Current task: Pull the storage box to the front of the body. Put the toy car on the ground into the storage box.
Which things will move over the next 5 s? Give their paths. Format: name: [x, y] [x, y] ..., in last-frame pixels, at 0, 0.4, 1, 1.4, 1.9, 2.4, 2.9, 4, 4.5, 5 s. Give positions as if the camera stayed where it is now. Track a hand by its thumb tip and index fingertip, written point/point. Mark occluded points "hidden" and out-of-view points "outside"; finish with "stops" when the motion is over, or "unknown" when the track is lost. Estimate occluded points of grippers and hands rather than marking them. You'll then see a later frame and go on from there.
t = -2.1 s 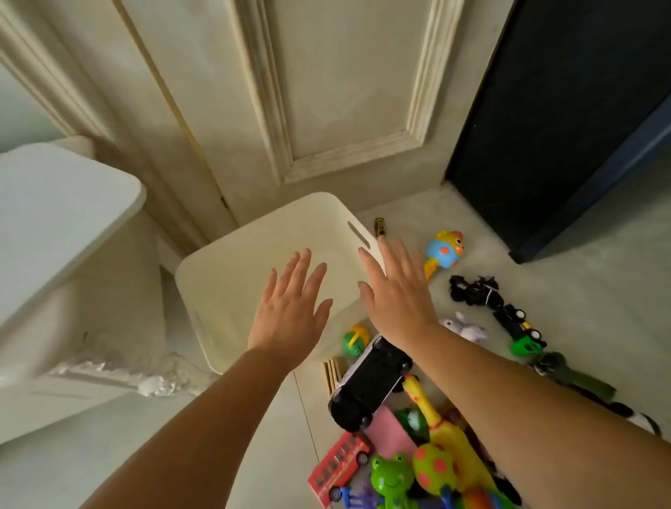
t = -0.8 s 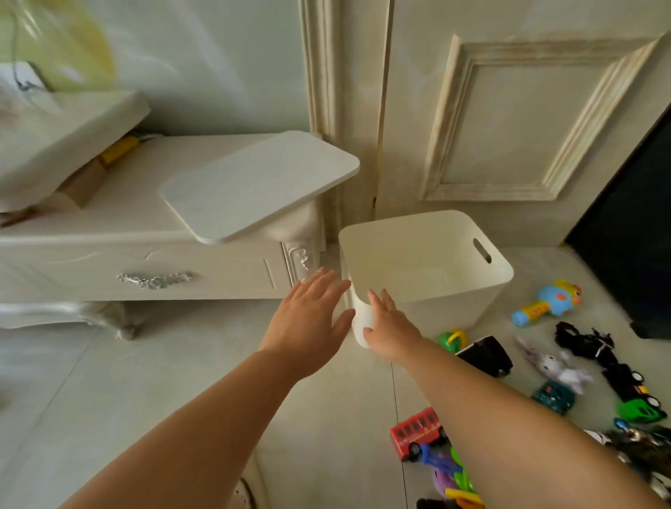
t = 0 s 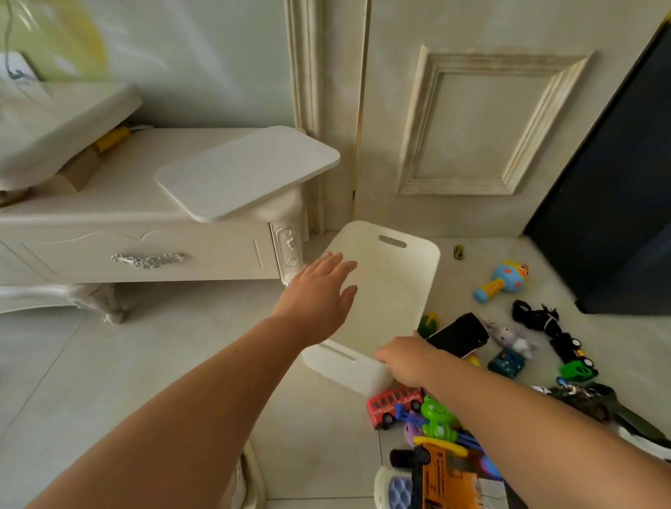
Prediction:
cream plastic storage box: [375, 302] [356, 351] [344, 357] stops
large white toy ambulance: [457, 337] [457, 337] [457, 337] [449, 336] [449, 336] [466, 296] [364, 323] [360, 327] [351, 325] [351, 325]
left hand: [353, 286]/[354, 258] [377, 311]/[378, 288] [397, 324]/[393, 300] [407, 317]/[409, 298] [375, 320]/[378, 302] [421, 296]/[405, 290] [362, 305]/[361, 311] [364, 303]/[364, 305] [478, 373]/[481, 363] [437, 419]/[427, 394]
right hand: [395, 362]/[386, 363] [387, 432]/[384, 433] [464, 346]/[450, 346] [440, 347]/[465, 337] [414, 332]/[461, 327] [477, 305]/[476, 292] [415, 283]/[409, 284] [463, 317]/[458, 315] [496, 393]/[479, 384] [504, 477]/[496, 448]

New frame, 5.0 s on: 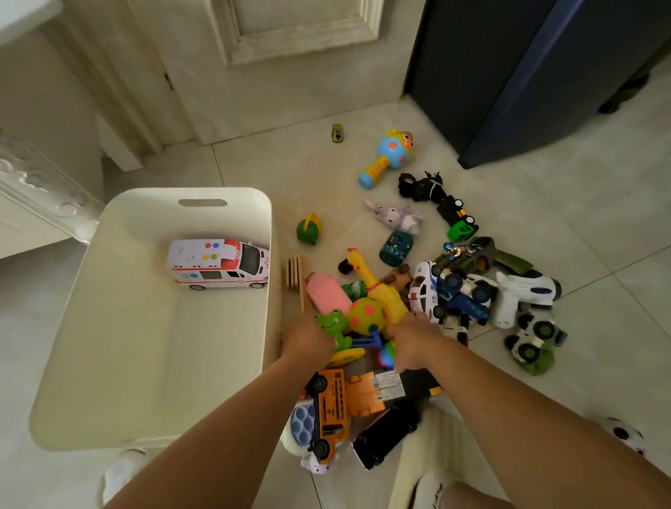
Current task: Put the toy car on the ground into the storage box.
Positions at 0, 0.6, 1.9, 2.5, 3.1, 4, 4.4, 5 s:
orange and black toy truck: [388, 388] [395, 384] [324, 290] [218, 274] [147, 335] [160, 362] [164, 375] [164, 375]
orange toy school bus: [328, 415] [328, 415] [328, 415] [326, 353] [202, 312] [203, 379] stops
left hand: [325, 336]/[315, 311] [369, 354]/[376, 343] [324, 292]/[322, 287] [212, 264]/[227, 261] [163, 332]/[128, 327] [148, 393]/[143, 376] [176, 274]/[191, 259] [351, 389]/[352, 389]
right hand: [398, 364]/[390, 337] [391, 337]/[392, 321] [350, 279]/[333, 308] [306, 345]/[310, 348] [201, 294]/[202, 287] [201, 368]/[220, 335] [217, 283]/[197, 269] [387, 429]/[375, 409]

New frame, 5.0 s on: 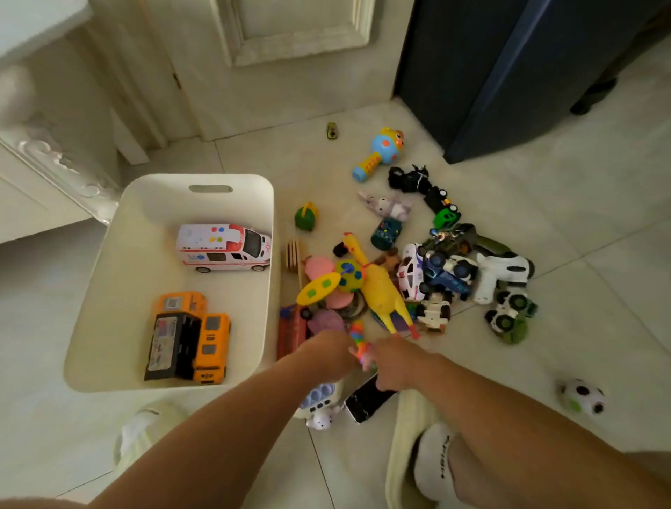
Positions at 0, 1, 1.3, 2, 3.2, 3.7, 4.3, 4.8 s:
small white toy ambulance: [369, 398] [354, 311] [350, 299] [360, 280] [325, 253] [170, 213] [88, 261] [134, 269]
blue toy dump truck: [449, 274] [449, 274] [434, 266] [439, 264] [361, 258] [230, 206] [139, 255] [173, 269]
white toy police car: [411, 272] [411, 272] [411, 272] [411, 272] [413, 265] [293, 200] [241, 335] [235, 354]
left hand: [345, 349]/[346, 351] [368, 308]/[362, 305] [367, 296]/[354, 295] [374, 267]/[382, 276] [331, 239]/[349, 243] [164, 200]/[212, 192] [81, 254]/[111, 245] [127, 263]/[149, 256]
right hand: [378, 384]/[367, 369] [383, 279]/[382, 283] [436, 279]/[450, 247] [449, 253]/[442, 261] [404, 258]/[418, 254] [292, 180]/[277, 183] [229, 326]/[239, 318] [230, 333]/[238, 331]

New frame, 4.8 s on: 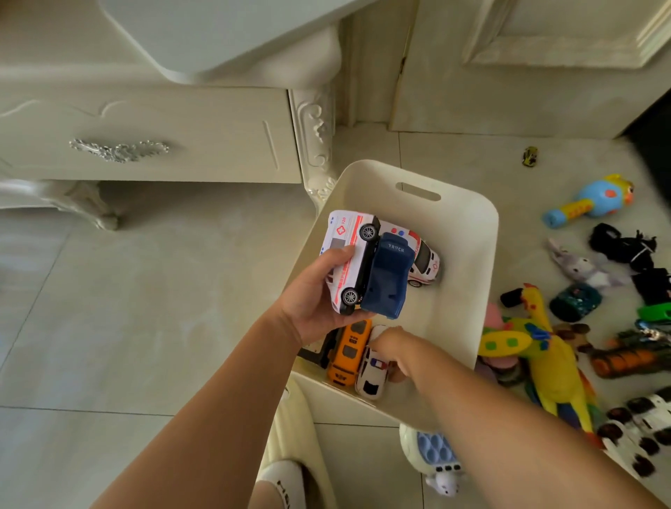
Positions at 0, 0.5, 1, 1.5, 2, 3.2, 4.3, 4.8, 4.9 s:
small white toy ambulance: [350, 260] [360, 274] [336, 246] [344, 260] [401, 288] [401, 301] [411, 296] stops
blue toy dump truck: [387, 275] [391, 292] [380, 293] [366, 291] [372, 278] [371, 288] stops
red and cream toy truck: [627, 446] hidden hidden hidden hidden hidden [643, 448] [658, 408] [648, 395]
left hand: [358, 257]/[370, 252] [372, 267]/[378, 267] [353, 240]/[342, 237] [360, 257]/[349, 260] [378, 298]/[374, 272] [361, 316]/[362, 302] [655, 394]/[661, 394] [670, 386]/[651, 399] [655, 379]/[641, 392]
right hand: [376, 343]/[379, 342] [386, 265]/[382, 267] [365, 274]/[381, 274] [376, 285]/[378, 293] [389, 278]/[404, 278] [398, 293]/[402, 288] [638, 433]/[652, 442] [648, 380]/[620, 379] [649, 372]/[603, 376]

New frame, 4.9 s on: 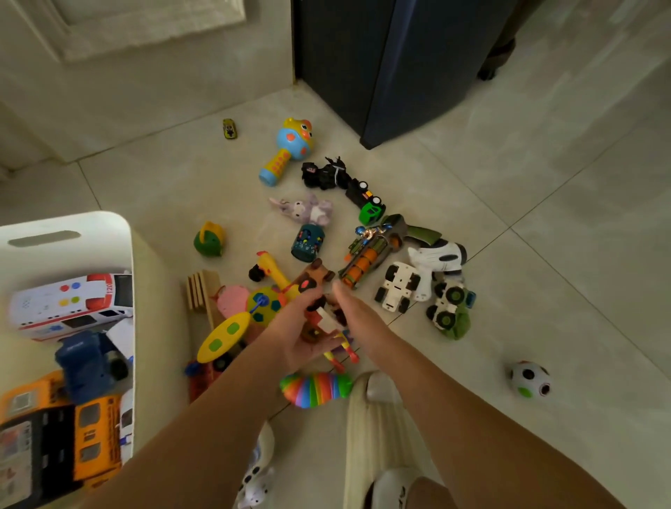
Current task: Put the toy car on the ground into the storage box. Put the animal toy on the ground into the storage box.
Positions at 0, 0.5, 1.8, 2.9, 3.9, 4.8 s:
red and cream toy truck: [322, 310] [299, 312] outside [120, 310] hidden hidden
yellow and cream toy truck: [398, 287] [394, 289] [149, 414] [148, 423] stops
left hand: [331, 289]/[334, 303] [306, 301]/[310, 308] outside [156, 323]/[145, 301] [101, 249]/[126, 220] [347, 300]/[348, 291]
right hand: [328, 285]/[318, 304] [393, 289]/[401, 246] [90, 466]/[105, 422] [139, 235]/[139, 217] [239, 265]/[232, 256] [434, 309]/[467, 311]

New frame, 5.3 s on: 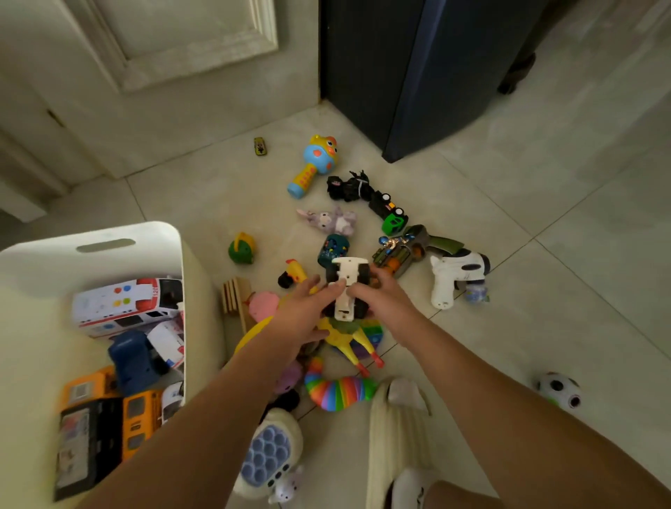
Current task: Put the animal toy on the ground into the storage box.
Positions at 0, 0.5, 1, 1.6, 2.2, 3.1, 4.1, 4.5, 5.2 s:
green and cream toy truck: [348, 288] [216, 265] [175, 279] [120, 300] outside outside [60, 426] [51, 451] [38, 435]
green frog balance toy: [255, 334] [255, 334] [261, 329] [270, 335] [51, 376] [79, 456] [71, 472] stops
left hand: [339, 279]/[329, 276] [230, 256]/[239, 249] [179, 270]/[199, 261] [120, 288]/[149, 279] outside outside [10, 437]/[13, 403] outside/[11, 384] [9, 395]/[6, 365]
right hand: [343, 285]/[351, 272] [310, 310]/[307, 320] [272, 294]/[311, 312] [290, 305]/[307, 286] [82, 319]/[59, 272] [83, 373]/[105, 345] [65, 369]/[87, 391] [51, 435]/[66, 424] [76, 425]/[84, 394]

